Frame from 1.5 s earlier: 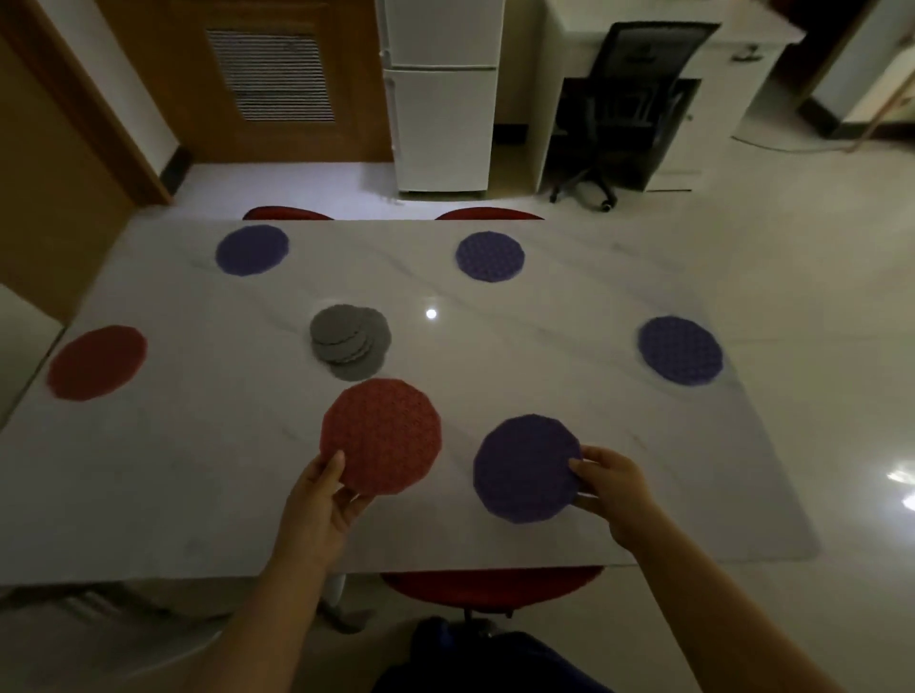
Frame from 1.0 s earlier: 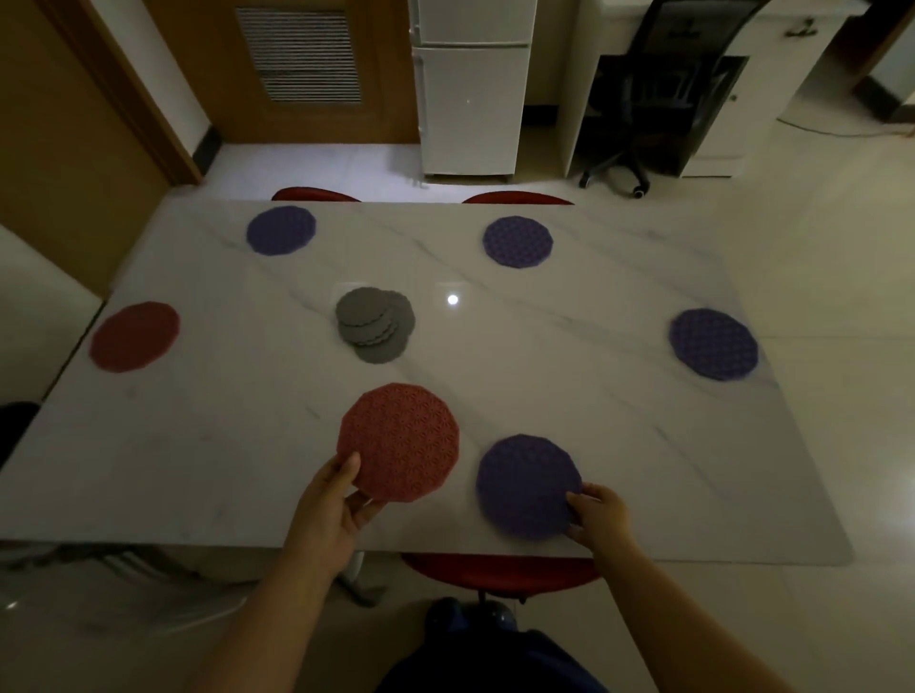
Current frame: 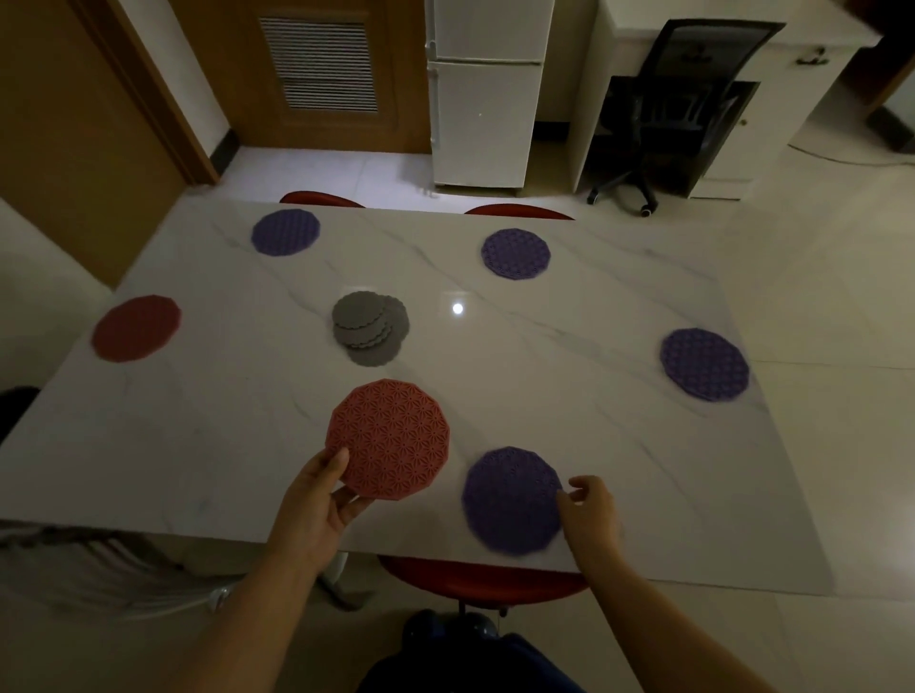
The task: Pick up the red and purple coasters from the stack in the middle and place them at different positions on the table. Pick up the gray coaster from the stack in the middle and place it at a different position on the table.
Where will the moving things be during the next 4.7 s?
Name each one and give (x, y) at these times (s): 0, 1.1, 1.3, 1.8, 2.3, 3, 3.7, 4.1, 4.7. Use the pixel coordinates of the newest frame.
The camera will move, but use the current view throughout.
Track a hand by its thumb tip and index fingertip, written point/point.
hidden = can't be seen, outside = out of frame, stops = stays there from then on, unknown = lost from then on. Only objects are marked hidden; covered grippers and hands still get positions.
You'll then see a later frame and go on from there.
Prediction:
red polygonal coaster: (387, 439) (182, 457) (186, 467) (182, 473) (179, 473) (177, 464) stops
gray scalloped coaster: (359, 309) (359, 309) (359, 309) (359, 309) (359, 309) (359, 309) (356, 308) (344, 323) (319, 353)
left hand: (345, 450)/(354, 439) (125, 458)/(150, 454) (137, 463)/(160, 466) (132, 463)/(145, 475) (129, 467)/(130, 478) (265, 376)/(273, 367) (313, 359)/(309, 343) (300, 339)/(317, 343) (294, 364)/(301, 354)
right hand: (559, 489)/(570, 482) (232, 460)/(245, 442) (222, 473)/(246, 451) (214, 478)/(240, 464) (216, 481)/(242, 466) (378, 356)/(393, 354) (362, 309)/(378, 290) (360, 318)/(365, 313) (366, 315)/(387, 301)

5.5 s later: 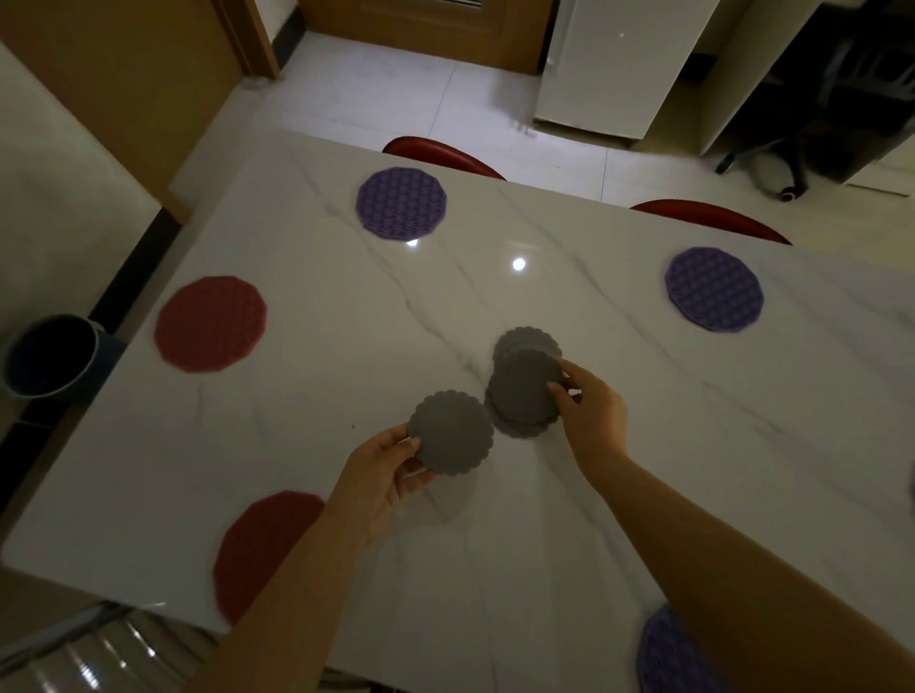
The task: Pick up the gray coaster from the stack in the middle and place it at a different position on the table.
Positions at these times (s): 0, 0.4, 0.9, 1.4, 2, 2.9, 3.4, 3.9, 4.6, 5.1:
gray scalloped coaster: (525, 387) (525, 389) (495, 430) (490, 435) (460, 430) (457, 437) hidden hidden hidden hidden
gray scalloped coaster: hidden hidden (529, 384) (529, 384) (525, 388) (507, 399) (475, 432) (474, 441) (453, 437) (452, 423)
left hand: (417, 444)/(427, 427) (420, 441)/(428, 425) (447, 437)/(459, 422) (451, 446)/(470, 433) (427, 448)/(436, 428) (436, 449)/(444, 428) (442, 446)/(453, 425) (443, 457)/(451, 438) (425, 457)/(429, 433) (425, 440)/(430, 419)
right hand: (553, 382)/(562, 359) (564, 375)/(562, 369) (530, 420)/(526, 416) (522, 418)/(528, 395) (530, 398)/(562, 354) (535, 389)/(540, 380) (501, 420)/(507, 408) (502, 426)/(514, 416) (522, 404)/(542, 367) (556, 388)/(558, 382)

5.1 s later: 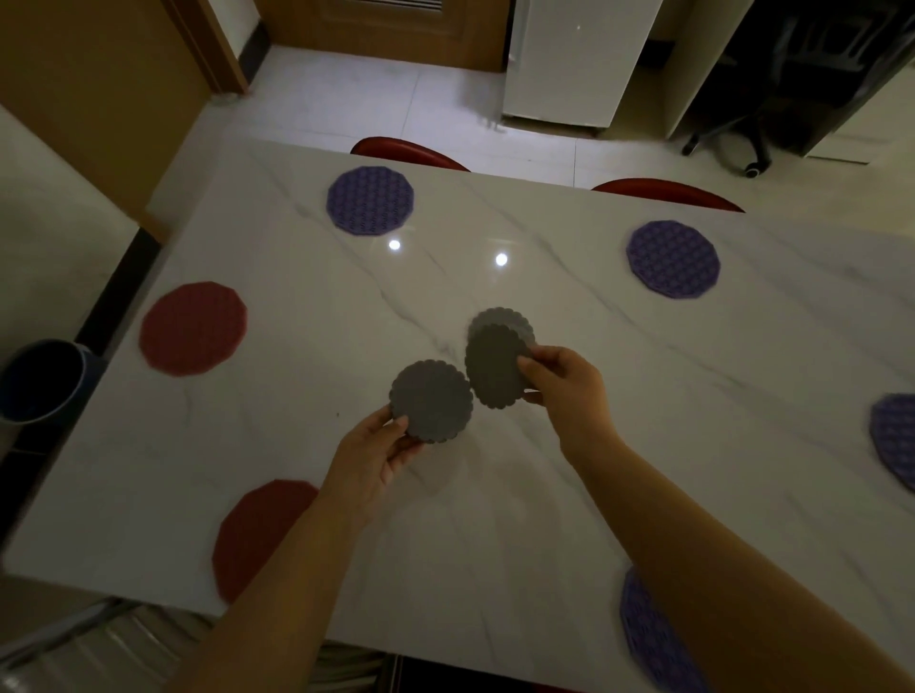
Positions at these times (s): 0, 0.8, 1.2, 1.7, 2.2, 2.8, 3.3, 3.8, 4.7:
gray scalloped coaster: (497, 366) (455, 396) (452, 406) (435, 395) (432, 400) (437, 400) (435, 394) hidden hidden
gray scalloped coaster: hidden (503, 351) (503, 351) (504, 356) (502, 355) (514, 355) (479, 385) (474, 394) (458, 389)
gray scalloped coaster: (500, 317) (500, 317) (500, 317) (500, 317) (500, 317) (500, 317) (500, 317) (500, 317) (493, 335)
left hand: (406, 418)/(410, 399) (419, 417)/(431, 399) (415, 418)/(430, 402) (405, 416)/(412, 392) (403, 422)/(410, 399) (410, 422)/(416, 398) (439, 411)/(448, 390) (442, 410)/(453, 392) (434, 417)/(433, 389)
right hand: (522, 357)/(523, 350) (487, 392)/(490, 382) (480, 406)/(486, 387) (512, 356)/(540, 335) (517, 366)/(537, 337) (544, 340)/(542, 338) (514, 370)/(510, 371) (506, 389)/(509, 372) (502, 345)/(528, 316)

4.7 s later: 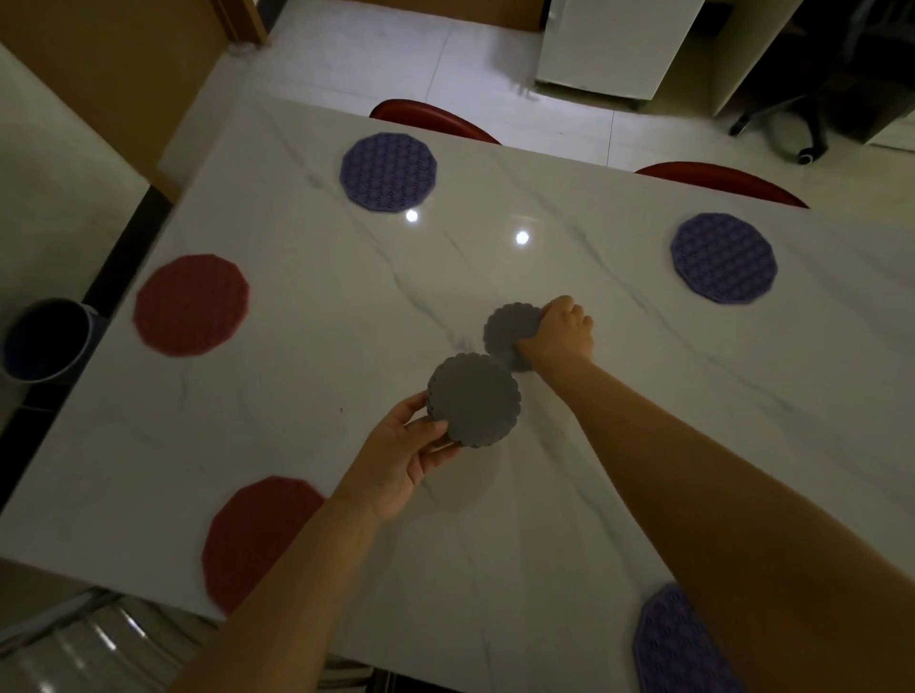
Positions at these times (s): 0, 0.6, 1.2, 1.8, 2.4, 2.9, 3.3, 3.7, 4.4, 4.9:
gray scalloped coaster: (473, 399) (492, 401) hidden hidden hidden (215, 592) (198, 596) (254, 581) (625, 684) outside
gray scalloped coaster: (515, 334) (593, 339) (532, 434) (514, 480) (364, 601) (391, 564) (395, 595) stops
left hand: (445, 426)/(445, 393) (459, 426)/(463, 392) (492, 443)/(496, 410) (469, 480)/(476, 444) (323, 599)/(332, 553) (171, 646)/(184, 578) (153, 654)/(171, 580) (202, 640)/(227, 557) (552, 671)/(568, 623) outside
right hand: (523, 344)/(554, 314) (626, 340)/(629, 330) (559, 422)/(565, 409) (553, 457)/(558, 436) (424, 546)/(423, 516) (447, 547)/(449, 528) (432, 584)/(441, 566) (421, 602)/(450, 565) outside/(698, 657) outside

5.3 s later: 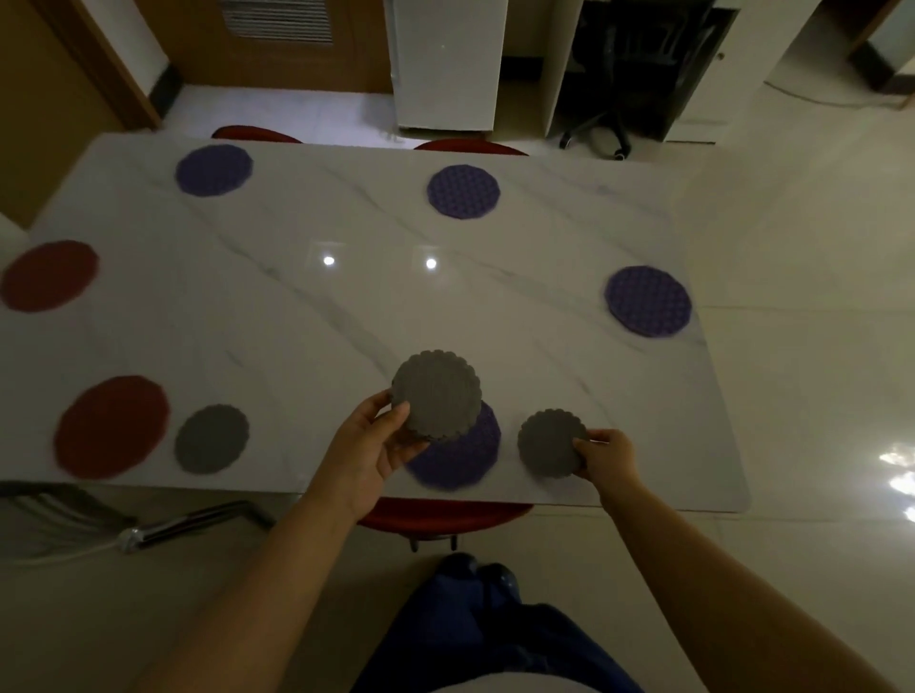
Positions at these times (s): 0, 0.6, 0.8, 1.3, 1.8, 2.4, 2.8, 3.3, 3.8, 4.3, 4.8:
gray scalloped coaster: hidden hidden hidden hidden hidden (689, 225) (682, 245) (695, 272) (629, 157) (573, 56) (455, 56)
gray scalloped coaster: (436, 394) (516, 395) (600, 398) (800, 362) (730, 267) (674, 194) (639, 221) (637, 239) stops
left hand: (407, 404)/(410, 386) (492, 401)/(490, 385) (585, 406)/(573, 390) (807, 372)/(769, 357) (736, 272)/(703, 271) (697, 228)/(669, 233) (696, 260)/(675, 264) (714, 283)/(689, 291) (637, 167)/(622, 171) (583, 58)/(561, 73) (459, 76)/(445, 91)
right hand: (574, 442)/(577, 440) (611, 436)/(615, 429) (681, 414)/(676, 405) (849, 350)/(817, 335) (765, 238)/(738, 229) (685, 169)/(680, 169) (646, 199)/(633, 203) (637, 212)/(620, 212) (614, 121)/(601, 131) (570, 38)/(548, 48) (450, 32)/(443, 34)

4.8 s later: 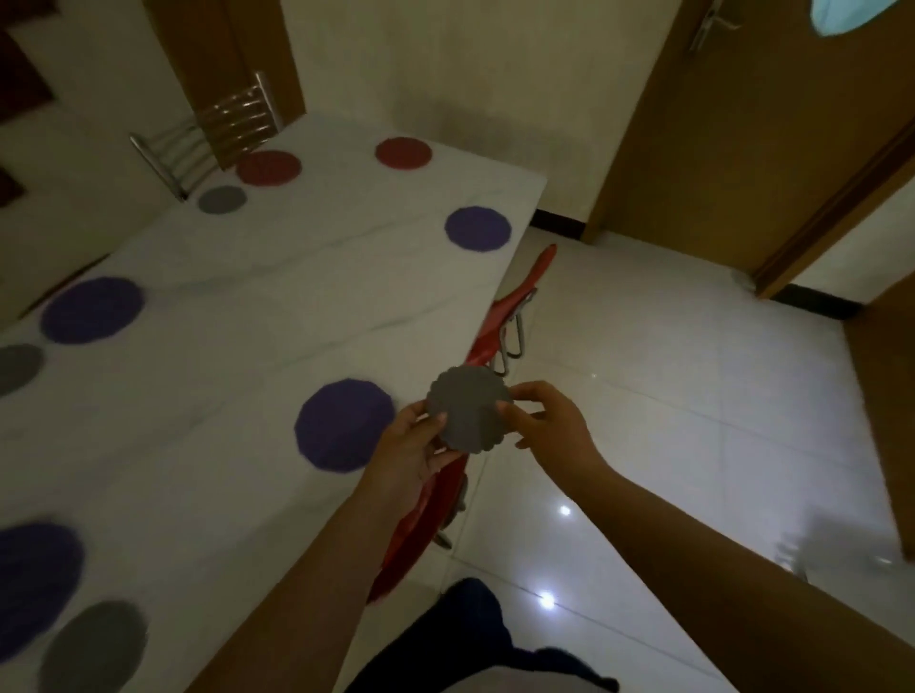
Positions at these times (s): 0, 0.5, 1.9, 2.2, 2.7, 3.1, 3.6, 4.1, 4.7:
gray scalloped coaster: hidden (346, 364) (364, 433) (369, 386) (447, 256) (506, 189) (494, 154) (506, 190) (513, 181)
gray scalloped coaster: (469, 409) (405, 315) (398, 349) stops
left hand: (445, 414)/(446, 401) (321, 392)/(325, 385) (362, 463)/(351, 457) (361, 416)/(359, 408) (438, 273)/(429, 278) (496, 210)/(495, 211) (474, 200)/(478, 196) (467, 210)/(472, 208) (466, 197)/(471, 195)
right hand: (499, 399)/(503, 392) (427, 299)/(427, 301) (407, 333)/(403, 325) (406, 316)/(394, 319) (447, 244)/(424, 234) (502, 182)/(492, 178) (496, 152)/(492, 150) (508, 182)/(505, 183) (490, 165)/(488, 172)

